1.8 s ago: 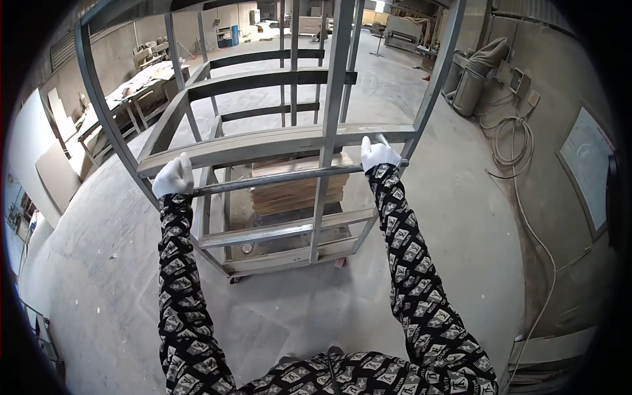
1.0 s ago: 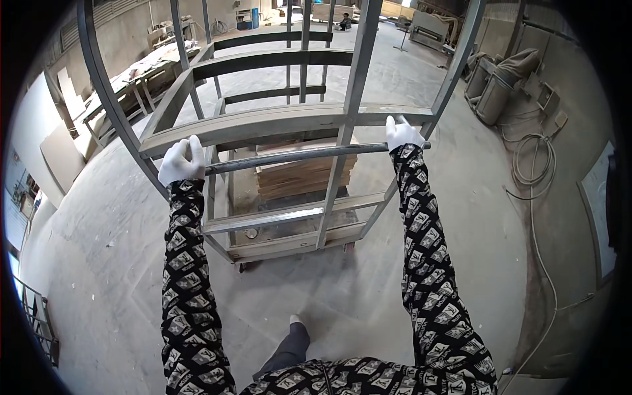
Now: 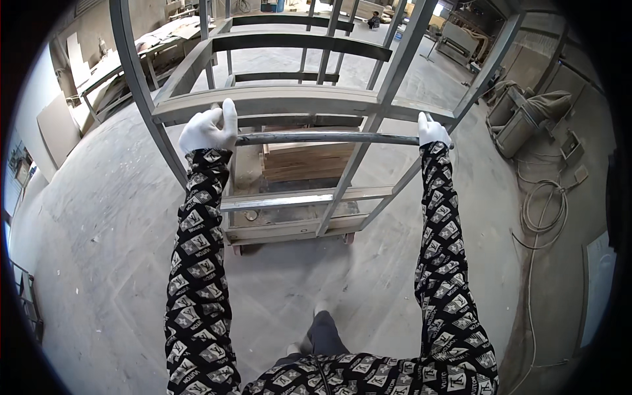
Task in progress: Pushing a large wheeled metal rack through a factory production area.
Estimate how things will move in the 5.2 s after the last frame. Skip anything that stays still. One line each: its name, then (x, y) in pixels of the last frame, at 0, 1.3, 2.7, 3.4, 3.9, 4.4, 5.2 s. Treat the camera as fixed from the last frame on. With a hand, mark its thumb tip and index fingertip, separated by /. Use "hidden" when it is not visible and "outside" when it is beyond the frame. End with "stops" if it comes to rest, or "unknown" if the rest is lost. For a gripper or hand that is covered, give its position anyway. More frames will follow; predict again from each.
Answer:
large wheeled metal rack with wooden boards: (306, 114) (342, 126) (415, 124) (431, 119) (432, 109) (387, 119) (410, 114)
left hand: (230, 102)/(222, 122) (267, 115)/(254, 133) (337, 122)/(318, 141) (345, 108)/(326, 141) (342, 96)/(324, 137) (304, 109)/(275, 131) (321, 107)/(295, 134)
right hand: (421, 114)/(423, 123) (431, 123)/(430, 129) (468, 130)/(464, 142) (479, 125)/(473, 141) (485, 122)/(478, 139) (462, 129)/(457, 144) (474, 129)/(467, 145)

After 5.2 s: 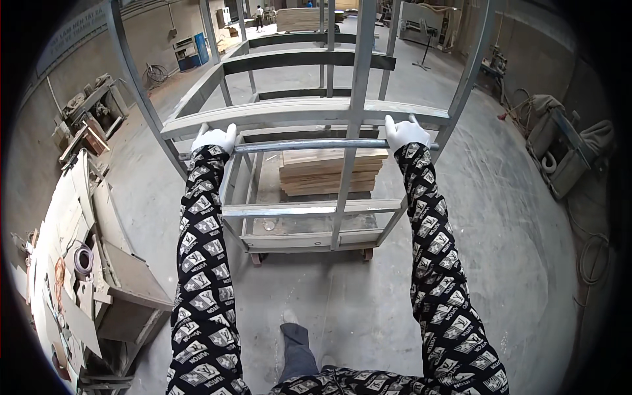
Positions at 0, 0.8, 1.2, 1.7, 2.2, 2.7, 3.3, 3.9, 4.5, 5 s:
large wheeled metal rack with wooden boards: (308, 118) (271, 137) (285, 127) (257, 127) (243, 126) (284, 119) (266, 119) (268, 131) (229, 126) (273, 110)
left hand: (233, 128)/(225, 147) (216, 137)/(214, 145) (218, 135)/(214, 150) (209, 134)/(205, 149) (200, 131)/(196, 147) (219, 127)/(214, 141) (212, 125)/(207, 141) (222, 134)/(219, 146) (188, 129)/(189, 142) (215, 118)/(210, 135)
right hand: (389, 119)/(392, 136) (363, 123)/(374, 140) (374, 123)/(385, 140) (363, 121)/(375, 139) (353, 116)/(365, 135) (377, 115)/(386, 133) (371, 117)/(380, 132) (370, 124)/(379, 136) (352, 114)/(362, 125) (376, 108)/(387, 126)

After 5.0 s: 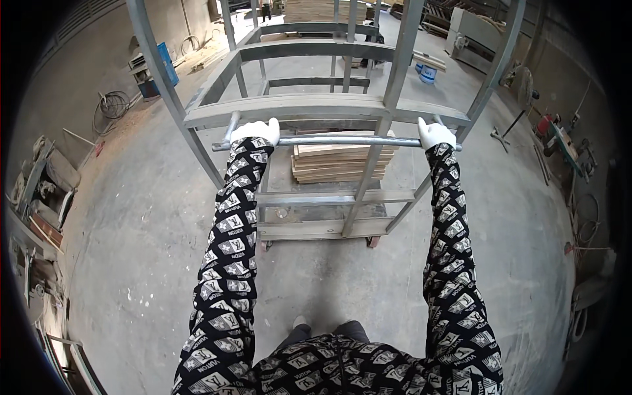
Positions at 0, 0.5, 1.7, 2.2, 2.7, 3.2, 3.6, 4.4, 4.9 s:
large wheeled metal rack with wooden boards: (329, 114) (366, 124) (355, 94) (412, 99) (450, 113) (455, 113) (450, 122) (463, 132) (465, 124)
left hand: (271, 118)/(261, 133) (293, 129)/(288, 125) (336, 117)/(325, 132) (376, 117)/(361, 130) (420, 118)/(401, 130) (428, 131)/(407, 142) (423, 139)/(404, 149) (459, 164)/(449, 166) (461, 148)/(455, 163)
right hand: (420, 119)/(426, 135) (435, 124)/(434, 135) (426, 107)/(427, 114) (449, 114)/(450, 125) (470, 123)/(465, 134) (475, 124)/(471, 132) (470, 127)/(467, 137) (471, 130)/(468, 137) (469, 119)/(465, 127)

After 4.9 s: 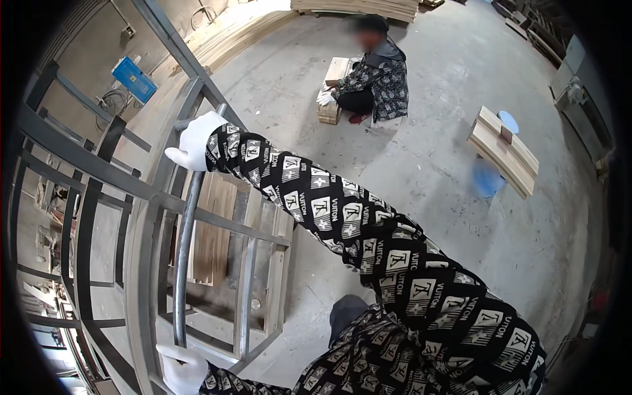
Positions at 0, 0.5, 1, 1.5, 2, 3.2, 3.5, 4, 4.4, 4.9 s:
large wheeled metal rack with wooden boards: (148, 222) (118, 355) outside outside outside (134, 367) (131, 347) (135, 316) (146, 321) (142, 327)
left hand: (157, 343)/(182, 355) outside (100, 348)/(102, 327) (99, 326)/(107, 311) (115, 350)/(121, 336) (114, 272)/(122, 277) (113, 278)/(118, 282) (111, 242)/(121, 240) (116, 281)/(125, 282) (114, 289)/(121, 285)
right hand: (173, 153)/(196, 156) (102, 284)/(121, 274) outside outside outside outside outside outside outside outside

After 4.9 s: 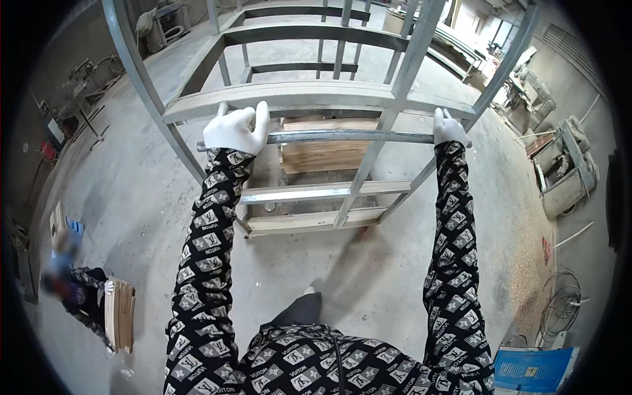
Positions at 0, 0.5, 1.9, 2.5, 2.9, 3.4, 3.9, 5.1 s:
large wheeled metal rack with wooden boards: (321, 109) (342, 109) (346, 152) (328, 154) (333, 149) (327, 149) (320, 151) (371, 151)
left hand: (264, 107)/(254, 125) (263, 102)/(253, 124) (284, 153)/(267, 161) (284, 161)/(267, 170) (281, 161)/(264, 174) (277, 163)/(263, 170) (272, 159)/(257, 172) (278, 160)/(259, 178)
right hand: (437, 111)/(435, 124) (432, 112)/(434, 125) (434, 117)/(436, 122) (438, 118)/(438, 120) (434, 121)/(435, 120) (432, 120)/(433, 120) (428, 122)/(428, 125) (443, 134)/(441, 144)

